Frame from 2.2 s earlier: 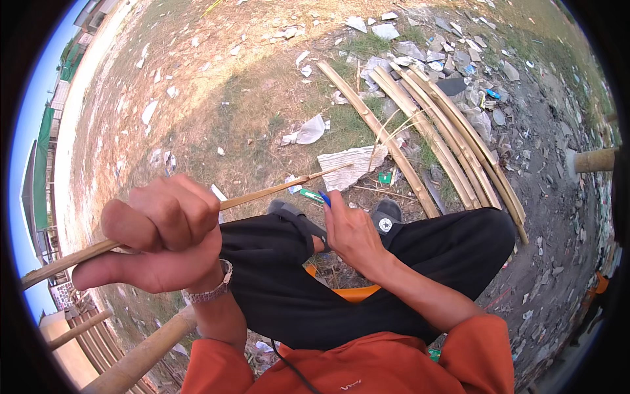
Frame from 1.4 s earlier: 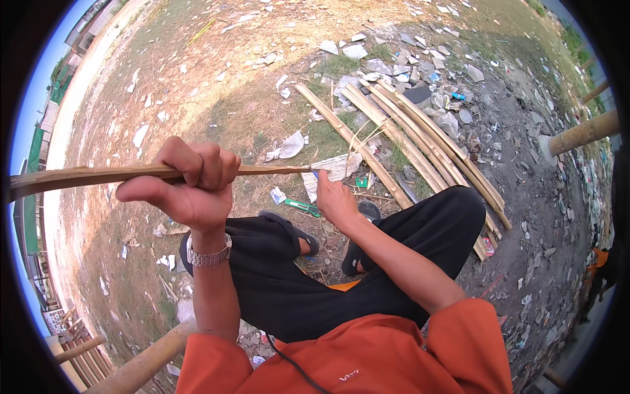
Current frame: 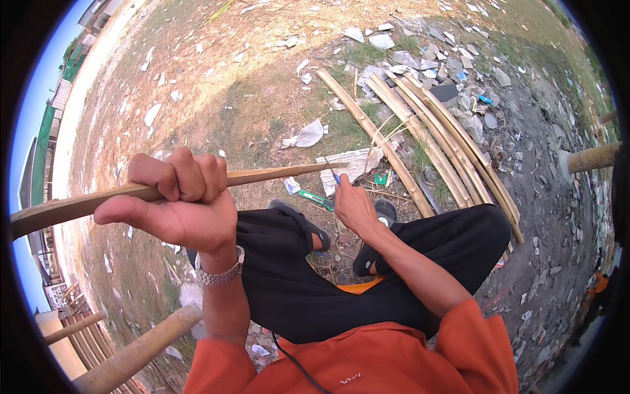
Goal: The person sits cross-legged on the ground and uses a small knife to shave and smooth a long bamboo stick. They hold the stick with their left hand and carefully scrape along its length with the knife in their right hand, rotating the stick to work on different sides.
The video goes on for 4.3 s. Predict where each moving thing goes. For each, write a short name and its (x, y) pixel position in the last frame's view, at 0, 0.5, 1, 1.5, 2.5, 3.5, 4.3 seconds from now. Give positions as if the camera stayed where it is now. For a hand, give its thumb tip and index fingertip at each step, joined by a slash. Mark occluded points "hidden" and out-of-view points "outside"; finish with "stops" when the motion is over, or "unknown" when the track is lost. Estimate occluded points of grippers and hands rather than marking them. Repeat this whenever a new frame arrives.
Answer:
long split bamboo stick: (238, 177) (242, 183) (251, 184) (254, 183) (267, 202) (237, 190) (262, 202)
blue-handled knife: (337, 178) (333, 172) (349, 173) (353, 175) (326, 184) (345, 183) (326, 191)
left hand: (101, 220)/(168, 197) (102, 227)/(170, 199) (102, 231)/(173, 203) (102, 242)/(171, 213) (116, 275)/(191, 233) (105, 239)/(176, 207) (109, 271)/(187, 234)
right hand: (340, 189)/(346, 187) (339, 187)/(344, 184) (349, 179)/(355, 179) (357, 182)/(359, 181) (328, 194)/(336, 194) (348, 188)/(357, 199) (331, 188)/(336, 198)

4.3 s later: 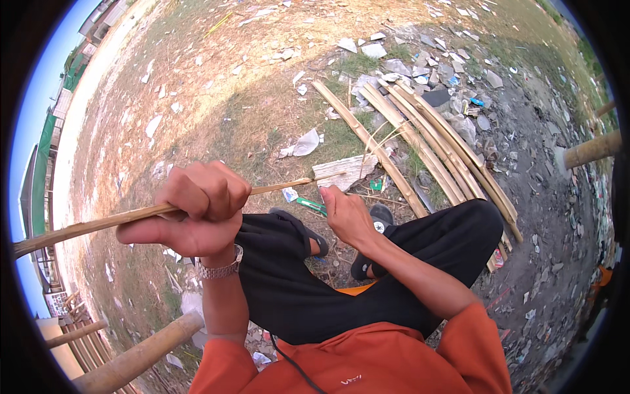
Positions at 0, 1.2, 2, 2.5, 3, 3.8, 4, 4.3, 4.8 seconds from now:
long split bamboo stick: (259, 190) (269, 183) (287, 196) (284, 180) (242, 181) (253, 185) (242, 179) (250, 184) (266, 187)
blue-handled knife: (323, 194) (324, 184) (342, 185) (337, 193) (318, 192) (320, 190) (319, 181) (323, 183) (357, 189)
left hand: (119, 244)/(192, 218) (129, 234)/(201, 205) (147, 231)/(223, 202) (134, 224)/(214, 196) (110, 221)/(175, 188) (119, 232)/(182, 197) (118, 216)/(176, 187) (120, 220)/(185, 192) (137, 209)/(204, 185)
right hand: (327, 191)/(332, 201) (330, 187)/(331, 197) (344, 185)/(348, 194) (343, 193)/(348, 203) (327, 199)/(327, 210) (325, 195)/(330, 212) (325, 188)/(329, 203) (328, 188)/(333, 203) (355, 182)/(360, 196)

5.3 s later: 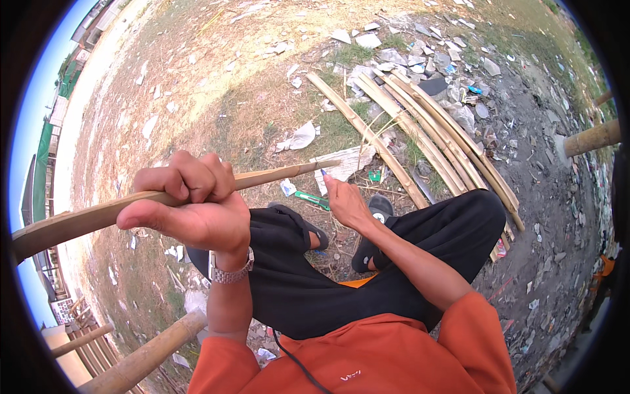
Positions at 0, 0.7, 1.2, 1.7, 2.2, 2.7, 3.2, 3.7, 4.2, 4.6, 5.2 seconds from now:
long split bamboo stick: (244, 180) (258, 182) (253, 184) (260, 179) (235, 197) (236, 204) (234, 216) (250, 200) (281, 216) (284, 158) (281, 154)
blue-handled knife: (324, 174) (331, 173) (346, 181) (349, 176) (291, 209) (290, 203) (307, 204) (305, 200) (322, 204) (319, 172) (327, 171)
left hand: (120, 224)/(180, 194) (124, 231)/(192, 198) (126, 227)/(192, 192) (123, 226)/(202, 185) (130, 265)/(194, 221) (133, 269)/(194, 222) (139, 252)/(203, 214) (140, 263)/(212, 214) (157, 248)/(232, 207) (166, 136)/(251, 141) (158, 147)/(243, 144)
right hand: (327, 175)/(332, 192) (335, 176)/(340, 191) (348, 181)/(352, 193) (351, 178)/(359, 192) (297, 220)/(307, 227) (292, 218)/(309, 220) (317, 202)/(321, 229) (303, 212)/(322, 221) (332, 204)/(332, 236) (321, 186)/(332, 194) (336, 166)/(332, 192)

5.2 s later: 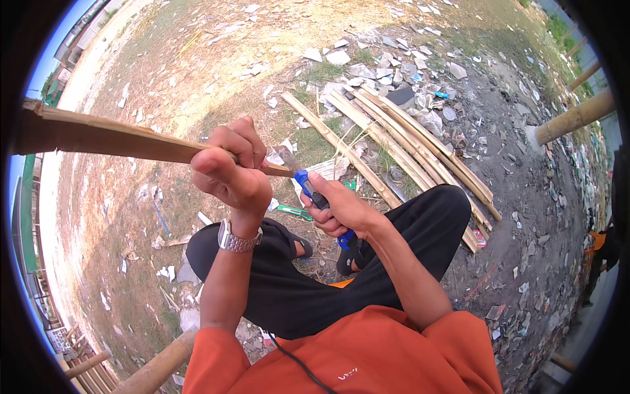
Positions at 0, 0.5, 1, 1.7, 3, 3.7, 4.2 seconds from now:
long split bamboo stick: (272, 169) (262, 175) (263, 176) (270, 176) (271, 179) (290, 180) (282, 191)
blue-handled knife: (305, 182) (296, 183) (298, 182) (300, 184) (295, 192) (302, 188) (299, 188)
left hand: (188, 166)/(242, 163) (181, 174)/(238, 166) (175, 177)/(234, 170) (188, 189)/(245, 174) (162, 219)/(233, 185) (180, 232)/(251, 190) (179, 222)/(246, 190)
right hand: (313, 178)/(311, 200) (296, 193)/(309, 196) (303, 185)/(305, 207) (301, 197)/(313, 197) (301, 204)/(304, 202) (314, 209)/(317, 205) (301, 193)/(307, 194)

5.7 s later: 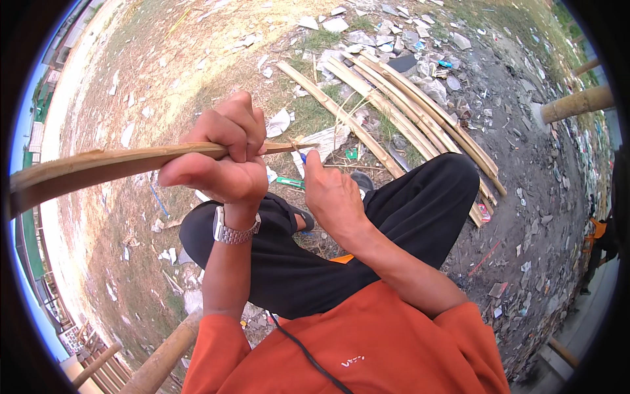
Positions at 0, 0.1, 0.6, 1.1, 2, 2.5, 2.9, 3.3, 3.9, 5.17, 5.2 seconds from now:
long split bamboo stick: (273, 148) (281, 147) (276, 148) (279, 146) (232, 123) (245, 121) (223, 111) (231, 114) (245, 135) (225, 130) (225, 130)
blue-handled knife: (303, 158) (303, 152) (311, 154) (308, 158) (317, 153) (297, 141) (333, 139) (310, 144) (318, 147) (304, 147) (306, 148)
left hand: (147, 196)/(229, 152) (147, 202)/(231, 155) (153, 173)/(233, 145) (151, 204)/(236, 156) (115, 150)/(182, 130) (118, 162)/(198, 131) (106, 132)/(173, 117) (111, 136)/(178, 120) (113, 179)/(185, 143) (112, 149)/(176, 136) (114, 150)/(178, 136)
right hand: (315, 172)/(320, 170) (316, 171)/(318, 167) (314, 152)/(308, 172) (313, 167)/(323, 169) (315, 161)/(324, 162) (316, 158)/(319, 156) (335, 149)/(341, 150) (311, 153)/(318, 156) (324, 153)/(327, 151) (304, 155)/(311, 156) (311, 157)/(317, 157)

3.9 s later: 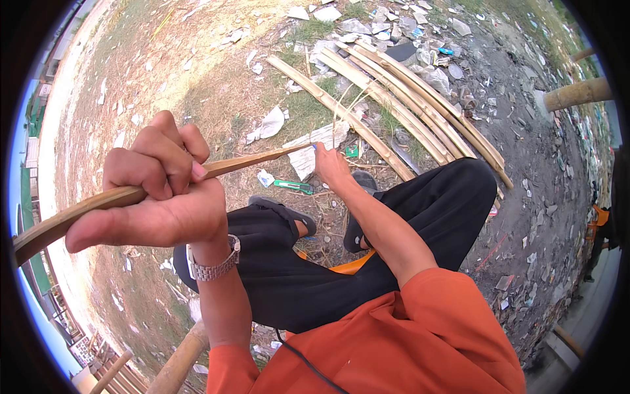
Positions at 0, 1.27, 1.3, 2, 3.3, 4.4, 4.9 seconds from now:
long split bamboo stick: (219, 167) (191, 168) (191, 169) (204, 145) (204, 144) (224, 148) (224, 146)
blue-handled knife: (314, 146) (298, 149) (300, 150) (313, 154) (302, 148) (309, 146) (312, 161)
left hand: (75, 256)/(148, 186) (67, 216)/(138, 176) (68, 217)/(140, 177) (66, 220)/(136, 170) (61, 209)/(128, 163) (70, 227)/(144, 171) (68, 218)/(142, 165)
right hand: (320, 152)/(323, 149) (299, 159)/(307, 158) (307, 159)/(314, 159) (311, 160)/(318, 160) (304, 158)/(309, 159) (312, 154)/(317, 154) (317, 166)/(325, 164)

